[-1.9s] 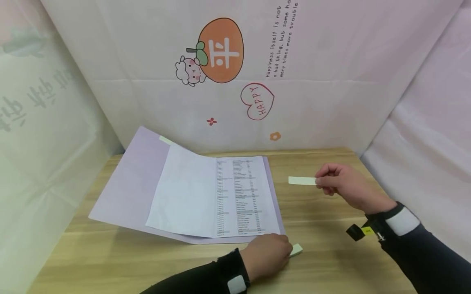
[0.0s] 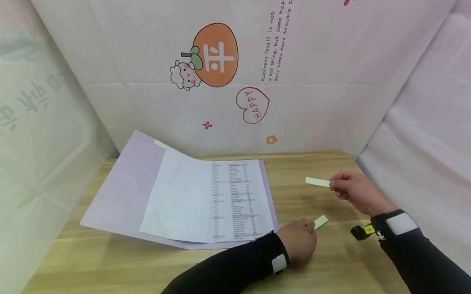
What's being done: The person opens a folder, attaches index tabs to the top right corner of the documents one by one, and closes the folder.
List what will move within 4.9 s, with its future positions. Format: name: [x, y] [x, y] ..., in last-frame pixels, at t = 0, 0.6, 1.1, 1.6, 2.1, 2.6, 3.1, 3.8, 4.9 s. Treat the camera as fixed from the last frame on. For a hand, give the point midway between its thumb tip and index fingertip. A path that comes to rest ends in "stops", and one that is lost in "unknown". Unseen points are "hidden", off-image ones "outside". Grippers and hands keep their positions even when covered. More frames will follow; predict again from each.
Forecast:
pale green index tab: [318, 182] [314, 183] [290, 180] [262, 183] [253, 186] [252, 189] [254, 184] [255, 158] [255, 159]
left hand: [315, 244] [319, 238] [288, 206] [251, 185] [246, 186] [246, 190] [247, 186] [249, 161] [251, 162]
right hand: [333, 183] [328, 184] [304, 181] [280, 184] [270, 187] [268, 188] [257, 188] [262, 162] [267, 161]

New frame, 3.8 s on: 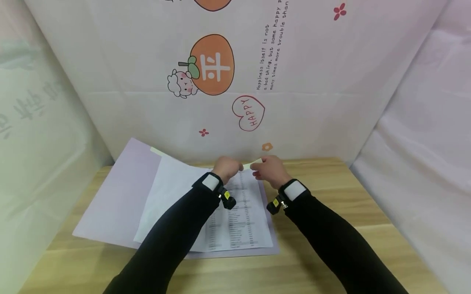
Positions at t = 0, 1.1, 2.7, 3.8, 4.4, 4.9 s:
left hand: [245, 167] [247, 169] [248, 171] [257, 179] stops
right hand: [258, 168] [263, 168] [261, 166] [269, 175] [257, 226] [258, 229]

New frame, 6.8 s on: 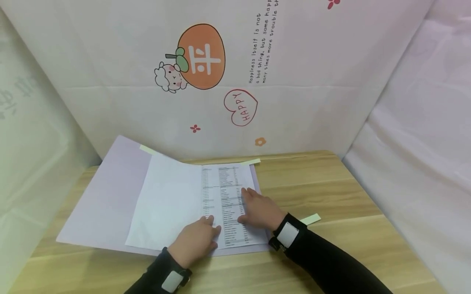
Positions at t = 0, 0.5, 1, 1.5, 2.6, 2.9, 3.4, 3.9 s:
printed document page: [232, 204] [232, 204] [231, 204] [232, 204] [229, 197] [226, 192] stops
left hand: [223, 238] [223, 237] [223, 238] [223, 238] [247, 213] [248, 194] [240, 196] [239, 214]
right hand: [245, 203] [245, 206] [242, 210] [252, 199] [245, 201] [238, 203] [237, 207] [242, 229]

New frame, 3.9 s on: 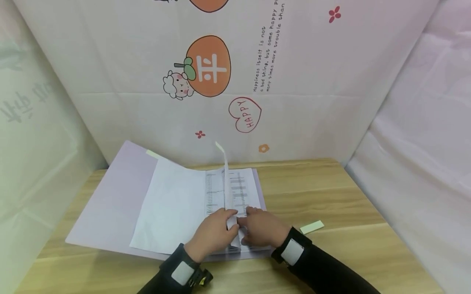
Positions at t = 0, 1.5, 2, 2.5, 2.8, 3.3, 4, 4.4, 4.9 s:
printed document page: [227, 196] [176, 206] stops
left hand: [242, 218] [171, 229] [161, 229] [219, 255] [212, 267] [214, 265] stops
right hand: [244, 233] [242, 233] [242, 232] [242, 232] [242, 231] [240, 227] [212, 199] [212, 208] [216, 251]

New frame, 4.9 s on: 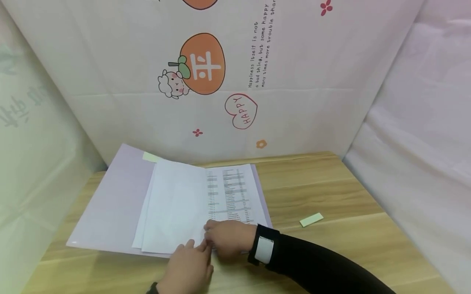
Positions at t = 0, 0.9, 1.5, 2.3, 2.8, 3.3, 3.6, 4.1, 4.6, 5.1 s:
pad of pale green index tabs: [311, 220] [311, 220] [311, 220] [309, 219] [279, 205] [257, 208] [248, 219] [239, 221] [232, 215] [228, 216]
left hand: [217, 258] [217, 258] [217, 257] [217, 257] [216, 259] [224, 242] [233, 221] [239, 218] [227, 210] [234, 218]
right hand: [217, 247] [263, 240] [289, 229] [317, 220] [287, 208] [266, 210] [257, 216] [247, 218] [242, 218] [241, 218]

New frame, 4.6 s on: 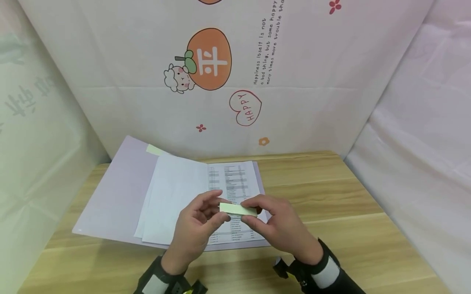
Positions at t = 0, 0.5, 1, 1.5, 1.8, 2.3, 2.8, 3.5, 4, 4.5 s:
pad of pale green index tabs: [238, 210] [234, 211] [235, 212] [233, 211] [235, 213] [235, 212] [235, 215] [236, 215] [235, 213] [223, 205]
pale green index tab: hidden hidden hidden hidden hidden [236, 213] [236, 215] [236, 214] [237, 212] [243, 205]
left hand: [230, 205] [237, 213] [239, 214] [239, 214] [238, 214] [239, 214] [238, 216] [237, 216] [234, 214] [223, 203]
right hand: [245, 214] [244, 213] [246, 217] [249, 216] [249, 215] [250, 213] [249, 220] [251, 218] [252, 217] [259, 212]

